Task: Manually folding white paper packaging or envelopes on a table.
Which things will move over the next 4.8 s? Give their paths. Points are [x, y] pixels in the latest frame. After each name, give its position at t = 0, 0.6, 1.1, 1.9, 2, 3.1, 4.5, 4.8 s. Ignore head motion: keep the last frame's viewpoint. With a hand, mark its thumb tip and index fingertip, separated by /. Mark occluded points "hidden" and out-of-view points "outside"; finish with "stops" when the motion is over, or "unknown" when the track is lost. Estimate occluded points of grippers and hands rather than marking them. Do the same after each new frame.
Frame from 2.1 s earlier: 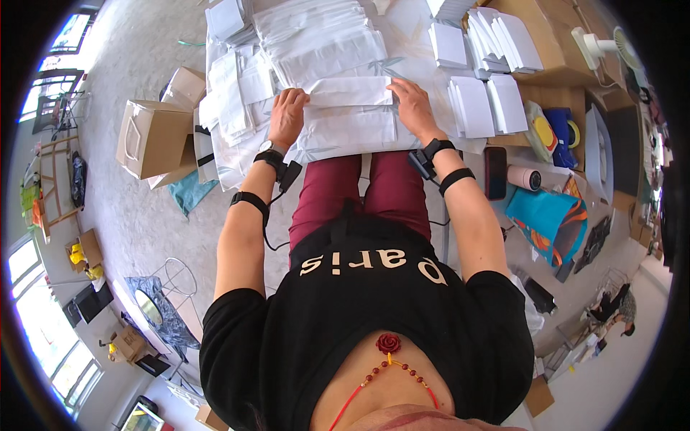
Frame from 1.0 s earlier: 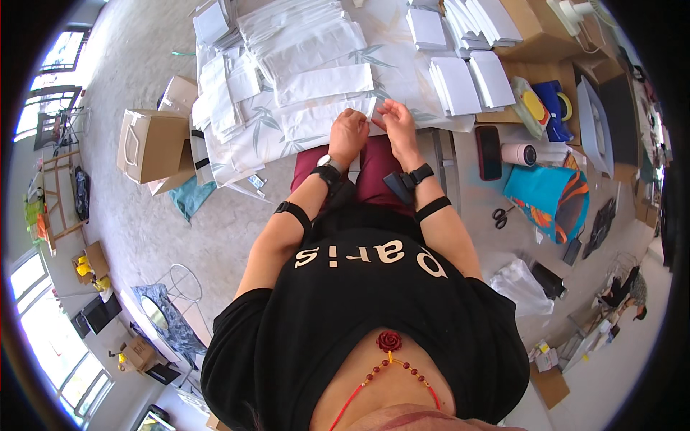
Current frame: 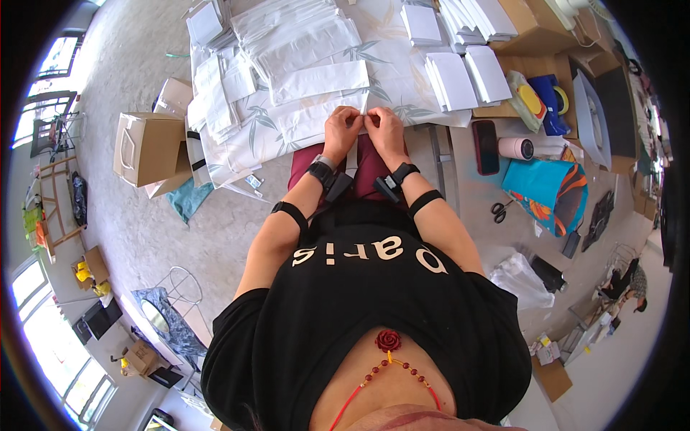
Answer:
thin white paper strip: [318, 115] [332, 111] [298, 123] [311, 106] [310, 104] [359, 110] stops
left hand: [360, 117]/[358, 113] [296, 113]/[299, 111] [210, 142]/[212, 139] [301, 114]/[294, 104] [315, 112]/[308, 101] [314, 127]/[297, 114] [298, 124]/[291, 112] [295, 123]/[289, 112]
right hand: [367, 117]/[371, 114] [375, 114]/[378, 114] [373, 116]/[374, 117] [313, 96]/[326, 95] [307, 94]/[319, 94] [407, 103]/[410, 97] [406, 104]/[413, 100] [406, 104]/[415, 99]

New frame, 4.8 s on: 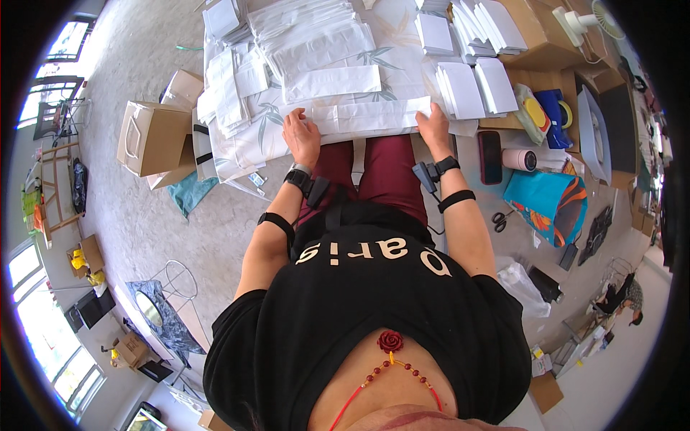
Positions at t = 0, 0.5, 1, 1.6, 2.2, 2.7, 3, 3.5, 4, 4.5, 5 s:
thin white paper strip: [367, 115] [367, 115] [361, 115] [367, 116] [354, 115] [353, 114] [353, 114] [350, 115] [344, 116] [341, 114] [333, 118]
left hand: [307, 122]/[301, 110] [318, 120]/[310, 120] [308, 121]/[302, 119] [330, 134]/[326, 120] [331, 135]/[330, 125] [328, 127]/[328, 124] [326, 128]/[325, 125] [317, 122]/[316, 120] [301, 115]/[284, 118] [328, 129]/[322, 117] [288, 125]/[278, 125]
right hand: [417, 111]/[425, 107] [418, 113]/[429, 106] [414, 112]/[422, 108] [414, 117]/[427, 106] [357, 133]/[353, 119] [357, 133]/[351, 120] [357, 134]/[351, 119] [357, 134]/[351, 120] [350, 134]/[348, 118] [343, 133]/[337, 113] [344, 135]/[343, 121]

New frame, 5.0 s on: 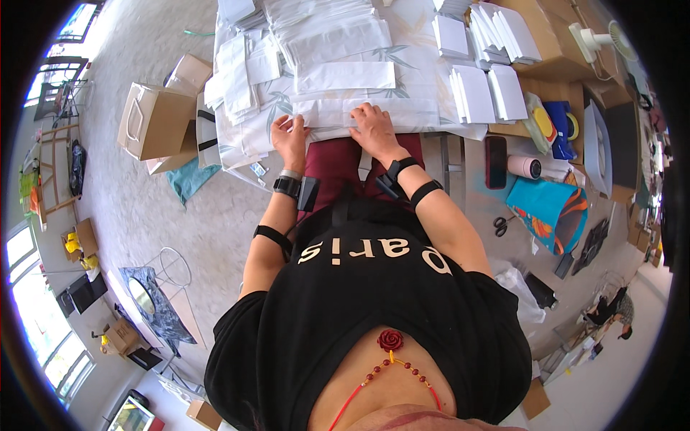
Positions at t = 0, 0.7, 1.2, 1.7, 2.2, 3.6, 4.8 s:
thin white paper strip: [343, 112] [337, 112] [329, 110] [329, 110] [331, 112] stops
left hand: [297, 116]/[286, 115] [300, 121]/[291, 117] [301, 121]/[292, 118] [301, 120]/[291, 117] [304, 121]/[295, 117] [305, 121]/[294, 116] [313, 110]/[321, 107]
right hand: [353, 130]/[353, 116] [350, 119]/[348, 116] [344, 115]/[343, 114] [345, 115]/[342, 112] [351, 129]/[354, 122] [346, 124]/[350, 120] [343, 126]/[342, 105]

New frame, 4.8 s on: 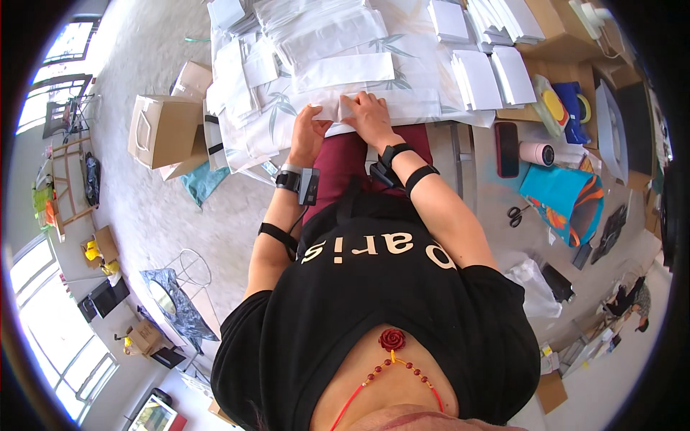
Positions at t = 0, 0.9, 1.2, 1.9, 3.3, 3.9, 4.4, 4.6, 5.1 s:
thin white paper strip: [336, 107] [357, 110] [366, 107] [367, 106] [409, 104] stops
thin white paper strip: hidden hidden hidden hidden [344, 69] [345, 68] [345, 69] [331, 58] [245, 55]
left hand: [313, 108]/[322, 104] [337, 102]/[345, 102] [337, 101]/[346, 99] [352, 124]/[345, 98] [376, 88]/[377, 75] [377, 75]/[375, 72] [374, 70]/[373, 68] [345, 59]/[348, 60] [219, 68]/[224, 65]
right hand: [346, 121]/[343, 100] [352, 132]/[365, 99] [377, 111]/[391, 98] [388, 107]/[393, 93] [360, 137]/[371, 103] [363, 138]/[370, 101] unknown

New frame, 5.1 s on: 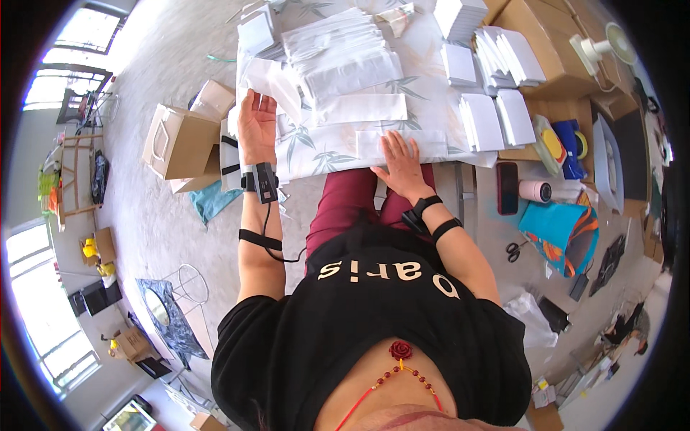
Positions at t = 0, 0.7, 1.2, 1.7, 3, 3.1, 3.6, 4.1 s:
thin white paper strip: [274, 84] [358, 127] [361, 138] stops
left hand: [249, 92]/[254, 91] [357, 128]/[362, 127] [363, 143]/[360, 135] [357, 139]/[352, 131] [355, 135]/[356, 133] stops
right hand: [375, 168]/[384, 137] [369, 136]/[370, 124] [369, 137]/[368, 129] [379, 137]/[379, 129] unknown

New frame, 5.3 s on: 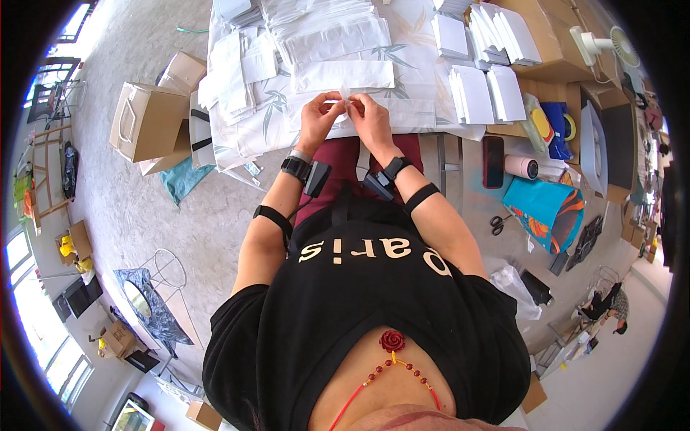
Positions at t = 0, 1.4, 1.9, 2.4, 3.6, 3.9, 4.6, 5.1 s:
thin white paper strip: [344, 101] [345, 99] [348, 103] [345, 105] [327, 109] [331, 111] [324, 112] [346, 112]
left hand: [341, 102]/[340, 98] [339, 100]/[340, 96] [347, 102]/[346, 98] [335, 98]/[334, 94] [276, 118]/[277, 117] [277, 117]/[278, 116] [265, 121]/[265, 120] [322, 113]/[318, 99]
right hand: [349, 104]/[352, 98] [349, 104]/[352, 98] [351, 102]/[353, 101] [360, 103]/[360, 103] [378, 112]/[376, 115] [383, 118]/[383, 121] [384, 121]/[385, 124] [396, 120]/[408, 118]

